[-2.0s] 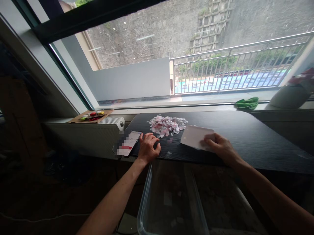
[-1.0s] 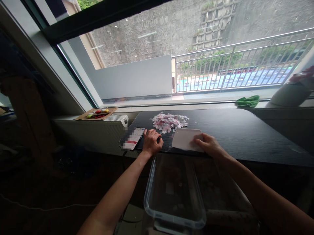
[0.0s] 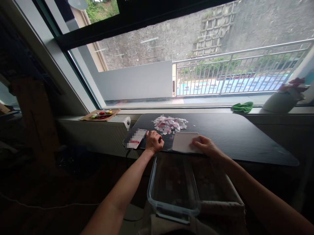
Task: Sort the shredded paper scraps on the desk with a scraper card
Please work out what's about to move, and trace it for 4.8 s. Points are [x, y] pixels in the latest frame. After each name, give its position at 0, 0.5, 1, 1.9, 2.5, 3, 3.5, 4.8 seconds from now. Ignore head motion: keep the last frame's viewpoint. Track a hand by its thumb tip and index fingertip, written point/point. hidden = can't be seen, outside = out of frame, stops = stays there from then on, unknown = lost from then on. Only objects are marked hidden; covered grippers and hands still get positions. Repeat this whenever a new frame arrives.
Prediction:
pale pink scraper card: [186, 142] [181, 143] [188, 139] [183, 139] [182, 143] [183, 125] [194, 131] [193, 138]
right hand: [191, 143]/[192, 141] [187, 143]/[187, 142] [193, 140]/[194, 138] [188, 139]/[188, 138] [188, 141]/[188, 139] [188, 127]/[187, 126] [200, 132]/[200, 131] [199, 138]/[198, 137]

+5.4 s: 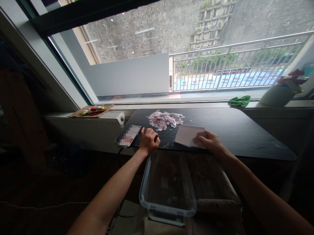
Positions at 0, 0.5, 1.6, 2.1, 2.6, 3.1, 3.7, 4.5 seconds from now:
pale pink scraper card: [190, 136] [187, 139] [183, 138] [184, 138] [191, 135] [191, 138] [191, 130] [175, 135]
left hand: [158, 137]/[158, 138] [158, 138]/[159, 138] [158, 137]/[159, 138] [158, 138]/[158, 138] [161, 143]/[162, 143] [168, 149]/[168, 149] [168, 160]/[170, 161] [154, 135]/[156, 136]
right hand: [196, 137]/[195, 136] [192, 139]/[193, 138] [190, 138]/[189, 137] [189, 138]/[189, 137] [195, 136]/[195, 134] [197, 138]/[197, 137] [196, 131]/[197, 130] [180, 133]/[180, 132]

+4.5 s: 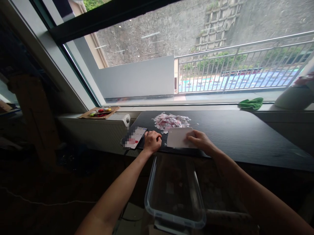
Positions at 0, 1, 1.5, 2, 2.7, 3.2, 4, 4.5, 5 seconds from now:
pale pink scraper card: [181, 138] [184, 130] [184, 126] [183, 127] [195, 132] [214, 139] [217, 142] [219, 146] [190, 130]
small white paper scrap: hidden [182, 142] [182, 142] [182, 142] [186, 143] [201, 151] [202, 155] hidden hidden
right hand: [186, 136]/[186, 135] [191, 131]/[190, 129] [189, 127]/[189, 125] [187, 127]/[187, 125] [202, 132]/[202, 129] [221, 139]/[221, 138] [225, 141]/[224, 139] [226, 145]/[224, 142] [195, 132]/[196, 130]

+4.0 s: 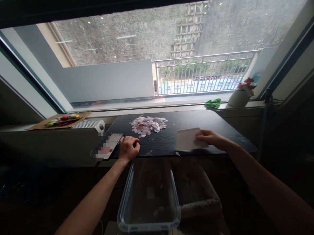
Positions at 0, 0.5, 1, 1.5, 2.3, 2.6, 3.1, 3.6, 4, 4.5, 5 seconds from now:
pale pink scraper card: [189, 139] [191, 143] [166, 131] [161, 138] [158, 141] [159, 145] [155, 131] [171, 130] [171, 133] [171, 132] [180, 133]
small white paper scrap: hidden hidden hidden hidden hidden hidden hidden [158, 144] [158, 144] [165, 147] [169, 148]
right hand: [195, 138]/[195, 136] [195, 141]/[195, 139] [171, 132]/[172, 131] [168, 137]/[167, 135] [162, 141]/[162, 140] [164, 144]/[164, 141] [160, 130]/[160, 129] [176, 130]/[175, 129] [178, 133]/[177, 133] [177, 131]/[177, 131] [186, 133]/[185, 133]

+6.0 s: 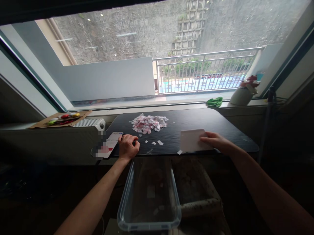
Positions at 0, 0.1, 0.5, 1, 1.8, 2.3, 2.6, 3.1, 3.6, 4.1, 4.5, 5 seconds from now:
pale pink scraper card: [193, 141] [194, 142] [176, 133] [174, 129] [189, 132] [192, 134] [191, 137] [196, 140] [190, 135] [170, 138] [172, 139] [195, 139]
oblong white paper scrap: [160, 142] [160, 142] [160, 142] [170, 148] [176, 149] [176, 149] [182, 151] [184, 154] hidden hidden hidden hidden
small white paper scrap: [154, 143] [154, 143] [154, 143] [154, 143] [154, 143] [154, 143] [154, 143] [154, 143] [154, 143] [154, 151] [158, 153] [181, 151]
left hand: [137, 141]/[138, 141] [137, 141]/[138, 141] [136, 141]/[138, 141] [137, 142]/[139, 141] [136, 141]/[139, 141] [136, 141]/[138, 141] [136, 141]/[138, 141] [137, 141]/[138, 141] [138, 142]/[140, 142] [143, 147]/[143, 145] [143, 146]/[143, 145] [166, 154]/[168, 152]
right hand: [198, 139]/[197, 138] [200, 140]/[199, 139] [183, 133]/[182, 130] [182, 130]/[181, 129] [195, 131]/[194, 130] [198, 134]/[197, 131] [197, 137]/[196, 135] [201, 138]/[201, 135] [196, 135]/[196, 133] [176, 139]/[176, 137] [179, 138]/[179, 136] [201, 139]/[201, 137]

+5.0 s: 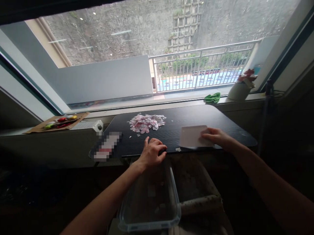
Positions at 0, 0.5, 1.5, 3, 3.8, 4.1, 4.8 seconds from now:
pale pink scraper card: [194, 136] [193, 140] [169, 123] [169, 131] [166, 138] [166, 133] [165, 134]
left hand: [164, 152]/[167, 150] [171, 155]/[176, 154] [151, 136]/[152, 131] [150, 142]/[153, 138] [148, 140]/[152, 137] [149, 140]/[152, 137] [146, 139]/[149, 139]
right hand: [199, 136]/[199, 134] [198, 139]/[197, 137] [172, 124]/[173, 124] [175, 131]/[175, 131] [171, 135]/[171, 135] stops

